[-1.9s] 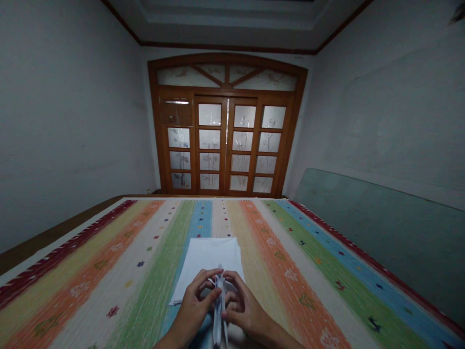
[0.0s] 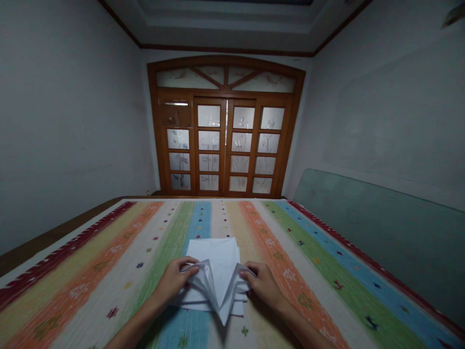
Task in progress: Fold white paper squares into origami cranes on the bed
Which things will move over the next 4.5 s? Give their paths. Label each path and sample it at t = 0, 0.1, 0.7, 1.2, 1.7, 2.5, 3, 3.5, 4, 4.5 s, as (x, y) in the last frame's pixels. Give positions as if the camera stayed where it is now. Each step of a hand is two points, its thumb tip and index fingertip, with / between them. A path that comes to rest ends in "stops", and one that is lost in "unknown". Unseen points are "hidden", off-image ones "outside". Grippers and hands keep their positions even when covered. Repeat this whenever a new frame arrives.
creased white paper square: (220, 292) (220, 290) (216, 283) (214, 279) (215, 268) (217, 265) (214, 269) (215, 270) (211, 268) (211, 271)
left hand: (202, 267)/(200, 267) (202, 268)/(200, 265) (194, 276)/(195, 265) (188, 271)/(192, 256) (186, 266)/(186, 250) (202, 273)/(200, 254) (187, 280)/(197, 259) (189, 281)/(204, 268) (204, 284)/(209, 266) (211, 288)/(207, 262)
right hand: (240, 272)/(241, 281) (239, 271)/(241, 281) (246, 286)/(237, 269) (241, 277)/(233, 272) (246, 259)/(247, 266) (242, 265)/(237, 264) (242, 281)/(233, 271) (243, 283)/(230, 276) (211, 269)/(205, 257) (213, 262)/(215, 248)

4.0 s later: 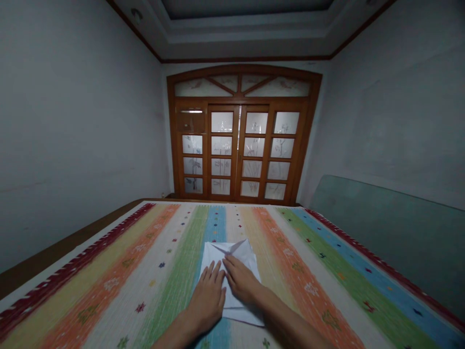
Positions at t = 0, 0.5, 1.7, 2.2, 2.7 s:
left hand: (223, 289)/(227, 272) (231, 293)/(225, 267) (231, 299)/(225, 271) (235, 287)/(227, 269) (232, 279)/(227, 262)
right hand: (229, 275)/(222, 262) (230, 267)/(231, 253) unknown

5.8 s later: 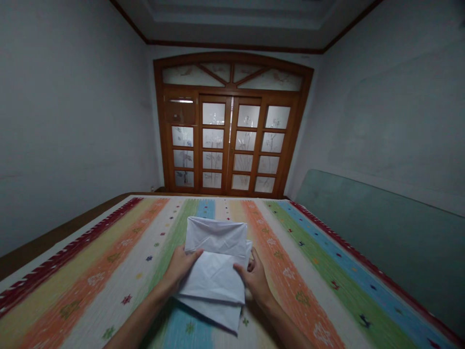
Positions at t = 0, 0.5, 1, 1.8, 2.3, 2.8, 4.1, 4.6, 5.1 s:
creased white paper square: (214, 260) (171, 253) (167, 255) (167, 255) (167, 255) (167, 255) (218, 280) (227, 281) (226, 284)
stack of white paper squares: (214, 286) (167, 261) (170, 257) stops
left hand: (203, 249)/(200, 248) (158, 253)/(158, 237) (186, 260)/(192, 248) (220, 329)/(230, 293) (222, 345)/(230, 295) (188, 286)/(203, 274) (242, 310)/(249, 309) (233, 291)/(237, 271) (220, 285)/(223, 263)
right hand: (233, 262)/(239, 246) (236, 269)/(233, 261) (234, 275)/(229, 275) (237, 340)/(231, 292) (236, 342)/(231, 293) (233, 297)/(226, 289) (250, 297)/(235, 277) (242, 283)/(234, 268) (232, 295)/(233, 270)

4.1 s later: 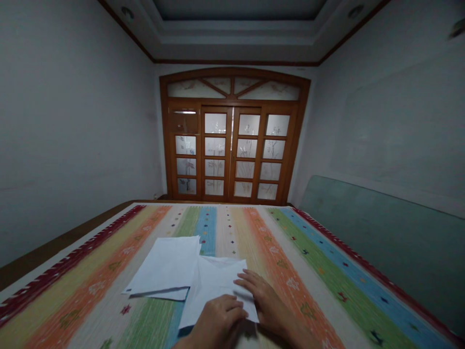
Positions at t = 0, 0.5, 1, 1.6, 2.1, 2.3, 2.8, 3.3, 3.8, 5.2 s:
creased white paper square: (218, 289) (227, 290) (226, 294) (227, 295) (228, 303) (228, 305) (229, 304) (229, 298) (230, 295) (229, 270)
left hand: (243, 321)/(250, 320) (233, 301)/(237, 280) (220, 295)/(224, 272) (219, 301)/(221, 276) (229, 306)/(231, 284) (230, 305)/(231, 277) (219, 292)/(216, 266) (214, 294)/(218, 270) (187, 306)/(215, 286) (204, 278)/(205, 253)
right hand: (251, 308)/(236, 286) (243, 292)/(235, 277) (233, 306)/(233, 279) (236, 305)/(235, 281) (233, 302)/(228, 280) (234, 301)/(229, 276) (238, 288)/(240, 268) (239, 284)/(241, 265) (257, 287)/(244, 281) (251, 275)/(250, 279)

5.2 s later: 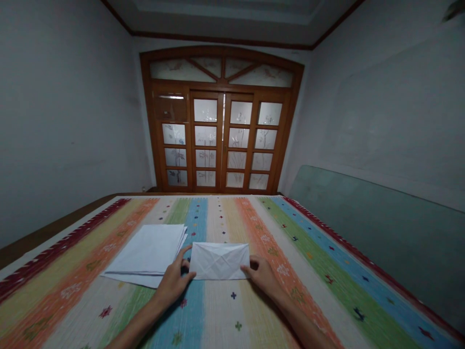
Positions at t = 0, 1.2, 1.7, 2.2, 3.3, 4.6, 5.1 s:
left hand: (193, 272)/(194, 246) (216, 296)/(226, 275) (219, 287)/(225, 275) (220, 267)/(226, 255) (210, 266)/(210, 249) (204, 279)/(212, 270) (206, 272)/(209, 274)
right hand: (242, 265)/(241, 269) (235, 276)/(226, 263) (232, 277)/(224, 263) (232, 277)/(224, 262) (220, 265)/(221, 250) (232, 278)/(227, 269) (233, 266)/(230, 270)

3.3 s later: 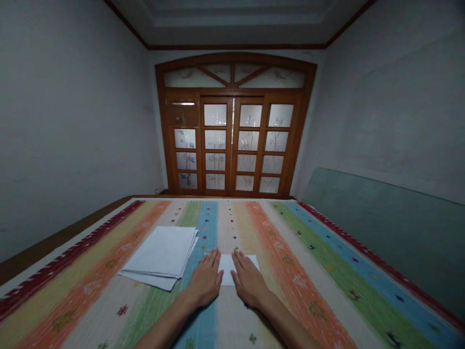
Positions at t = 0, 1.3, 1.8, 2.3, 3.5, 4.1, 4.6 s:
creased white paper square: (227, 269) (230, 269) (230, 268) (230, 284) stops
left hand: (221, 272)/(221, 254) (216, 285)/(223, 276) (218, 277)/(221, 280) (211, 265)/(214, 272) (227, 308)/(232, 274) (226, 312)/(235, 279) (227, 309)/(237, 281)
right hand: (231, 271)/(232, 255) (244, 286)/(239, 276) (246, 273)/(242, 277) (252, 265)/(249, 258) (249, 276)/(243, 261) (235, 303)/(232, 271) (235, 312)/(229, 274)

